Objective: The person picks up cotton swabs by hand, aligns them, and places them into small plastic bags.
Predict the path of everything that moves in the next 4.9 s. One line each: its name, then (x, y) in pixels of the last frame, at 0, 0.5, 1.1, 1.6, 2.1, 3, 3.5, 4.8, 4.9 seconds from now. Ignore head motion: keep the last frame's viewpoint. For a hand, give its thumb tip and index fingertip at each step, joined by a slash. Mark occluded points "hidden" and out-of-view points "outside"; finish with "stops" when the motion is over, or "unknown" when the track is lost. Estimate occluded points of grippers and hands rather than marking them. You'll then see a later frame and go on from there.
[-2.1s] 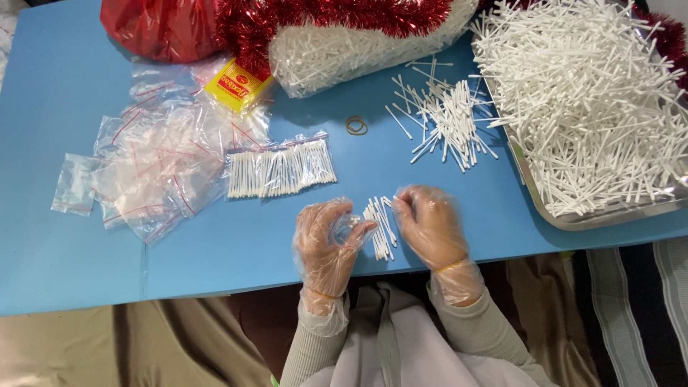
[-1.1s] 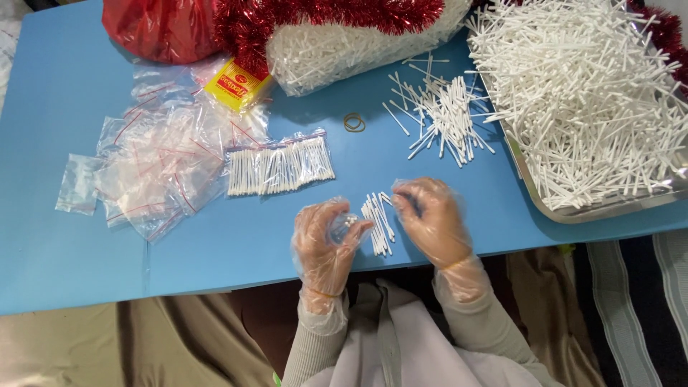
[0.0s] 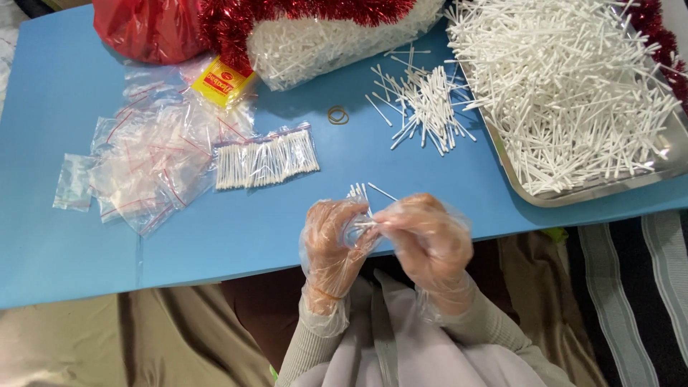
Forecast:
small clear zip bag: (357, 228) (310, 222) (353, 230) (345, 230) (322, 225) (362, 236) (325, 235) (346, 236) (331, 234)
white cotton swab: (383, 192) (378, 189) (403, 218) hidden hidden hidden hidden hidden hidden
left hand: (384, 222)/(363, 207) (343, 215)/(315, 201) (385, 229)/(361, 210) (379, 229)/(355, 209) (355, 220)/(327, 205) (389, 236)/(369, 216) (357, 227)/(333, 212) (377, 232)/(355, 216) (363, 228)/(339, 214)
right hand: (379, 224)/(381, 225) (369, 190)/(376, 186) (417, 214)/(427, 199) (395, 193)/(388, 190) (359, 194)/(369, 197) (385, 227)/(390, 226) (379, 192)/(378, 190) (374, 215)/(366, 213) (380, 192)/(372, 195)

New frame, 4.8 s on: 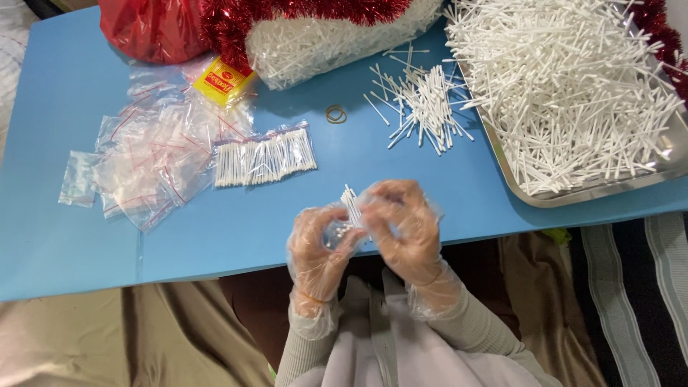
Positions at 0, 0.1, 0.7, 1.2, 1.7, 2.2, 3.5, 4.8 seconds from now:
small clear zip bag: (339, 232) (324, 230) (312, 227) (328, 228) (349, 232) (300, 226) (302, 229) (308, 230)
left hand: (369, 229)/(348, 213) (356, 224)/(332, 210) (343, 219)/(319, 208) (358, 223)/(335, 209) (382, 226)/(364, 215) (329, 217)/(304, 208) (334, 220)/(308, 211) (338, 221)/(314, 212)
right hand: (365, 211)/(356, 209) (372, 189)/(365, 191) (352, 194)/(364, 196) (380, 168)/(384, 162) (352, 225)/(349, 223) (362, 199)/(367, 194) (365, 192)/(364, 191) (357, 181)/(363, 185)

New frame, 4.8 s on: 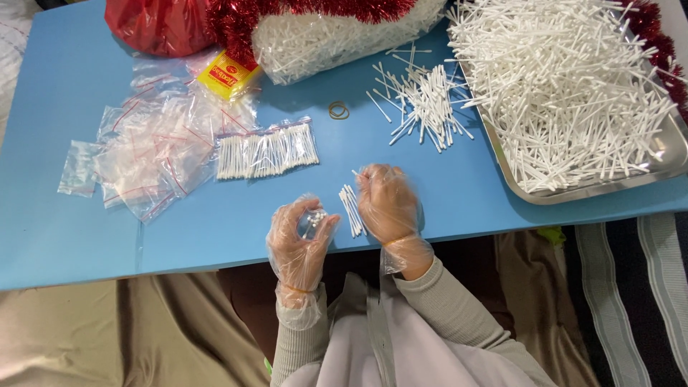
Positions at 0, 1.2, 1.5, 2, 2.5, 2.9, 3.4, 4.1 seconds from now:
small clear zip bag: (312, 221) (345, 222) (308, 219) (317, 220) (335, 219) (340, 218) (316, 218) (322, 221)
white cotton swab: hidden hidden hidden hidden (374, 176) (366, 204) hidden hidden
white cotton swab: hidden hidden hidden (356, 177) (359, 188) (359, 188) (359, 188) (373, 188)
left hand: (342, 213)/(318, 204) (371, 215)/(355, 203) (337, 210)/(316, 201) (345, 212)/(323, 202) (360, 212)/(340, 200) (368, 212)/(346, 197) (347, 212)/(324, 200) (350, 213)/(329, 201)
right hand: (360, 176)/(366, 181) (358, 210)/(358, 210) (353, 190)/(358, 187) (354, 181)/(361, 181) (369, 179)/(370, 167) (381, 198)/(390, 196) (360, 176)/(365, 174) (376, 170)/(378, 157)

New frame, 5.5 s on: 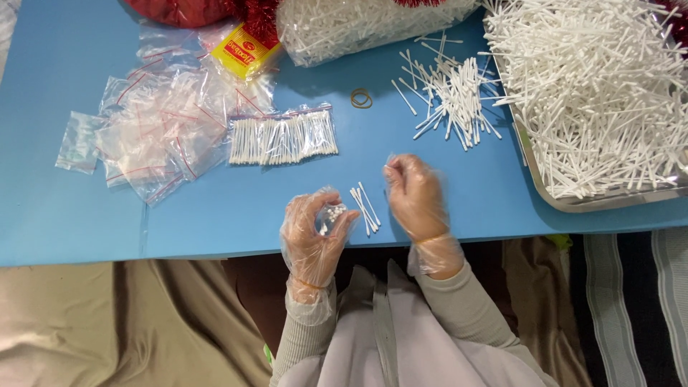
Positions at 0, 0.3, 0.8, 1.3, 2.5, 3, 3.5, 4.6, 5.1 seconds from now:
small clear zip bag: (330, 217) (346, 219) (346, 225) (319, 216) (342, 220) (315, 216) (347, 220) (309, 217) (326, 219)
left hand: (360, 209)/(337, 195) (378, 213)/(355, 198) (376, 218)/(359, 206) (351, 208)/(325, 196) (368, 223)/(350, 202) (342, 209)/(320, 195) (373, 213)/(352, 196) (336, 210)/(314, 196) (351, 210)/(331, 197)
right hand: (383, 171)/(389, 171) (411, 198)/(418, 189) (355, 221)/(350, 217) (359, 185)/(370, 187) (360, 217)/(360, 223) (363, 189)/(371, 194) (412, 179)/(421, 170) (350, 201)/(363, 196) (372, 183)/(377, 177)

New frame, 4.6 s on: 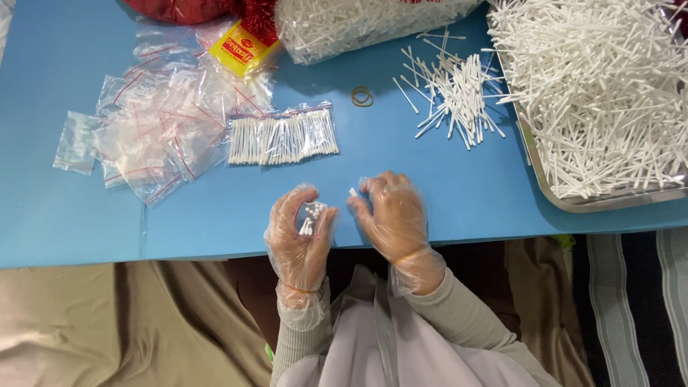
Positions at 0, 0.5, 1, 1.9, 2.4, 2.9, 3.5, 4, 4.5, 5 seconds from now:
small clear zip bag: (311, 217) (328, 218) (341, 218) (357, 222) (338, 222) (368, 225) (364, 228) (366, 228) (391, 194) (389, 202)
white cotton swab: hidden (376, 179) (389, 189) (389, 189) (384, 177) (419, 221) hidden hidden hidden hidden
left hand: (338, 209)/(316, 196) (353, 210)/(333, 196) (367, 212)/(345, 196) (383, 217)/(366, 200) (365, 215)/(344, 199) (396, 219)/(375, 201) (389, 224)/(375, 203) (395, 242)/(393, 216) (414, 219)/(391, 194) (394, 210)/(389, 200)
right hand: (352, 200)/(365, 195) (374, 181)/(380, 175) (393, 177)/(394, 159) (386, 195)/(383, 197) (374, 181)/(382, 185) (421, 208)/(435, 203) (371, 218)/(374, 213) (375, 218)/(359, 195) (408, 186)/(412, 201) (393, 208)/(406, 218)

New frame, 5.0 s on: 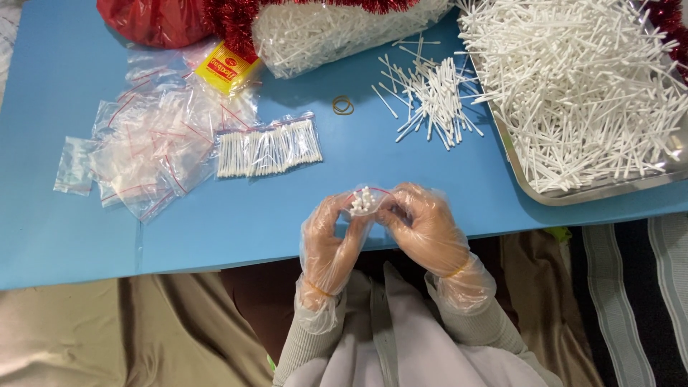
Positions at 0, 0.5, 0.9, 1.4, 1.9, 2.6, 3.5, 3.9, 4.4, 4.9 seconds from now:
small clear zip bag: (365, 203) (360, 209) (369, 217) (368, 222) (372, 229) (363, 227) (374, 240) (369, 237) (374, 232) (372, 224)
left hand: (369, 211)/(365, 202) (376, 212)/(363, 225) (378, 213)/(375, 224) (364, 214)/(366, 213) (364, 211)/(374, 215) (353, 207)/(363, 210) (385, 231)/(384, 233) (382, 231)/(377, 227) (366, 221)/(378, 212) (357, 219)/(358, 216)
right hand: (370, 209)/(384, 218) (371, 227)/(377, 227) (377, 221)/(388, 217) (384, 212)/(385, 202) (377, 221)/(372, 214) (385, 222)/(378, 218) (379, 237)/(375, 240) (380, 231)/(380, 231) (384, 222)/(384, 222) (380, 215)/(380, 214)

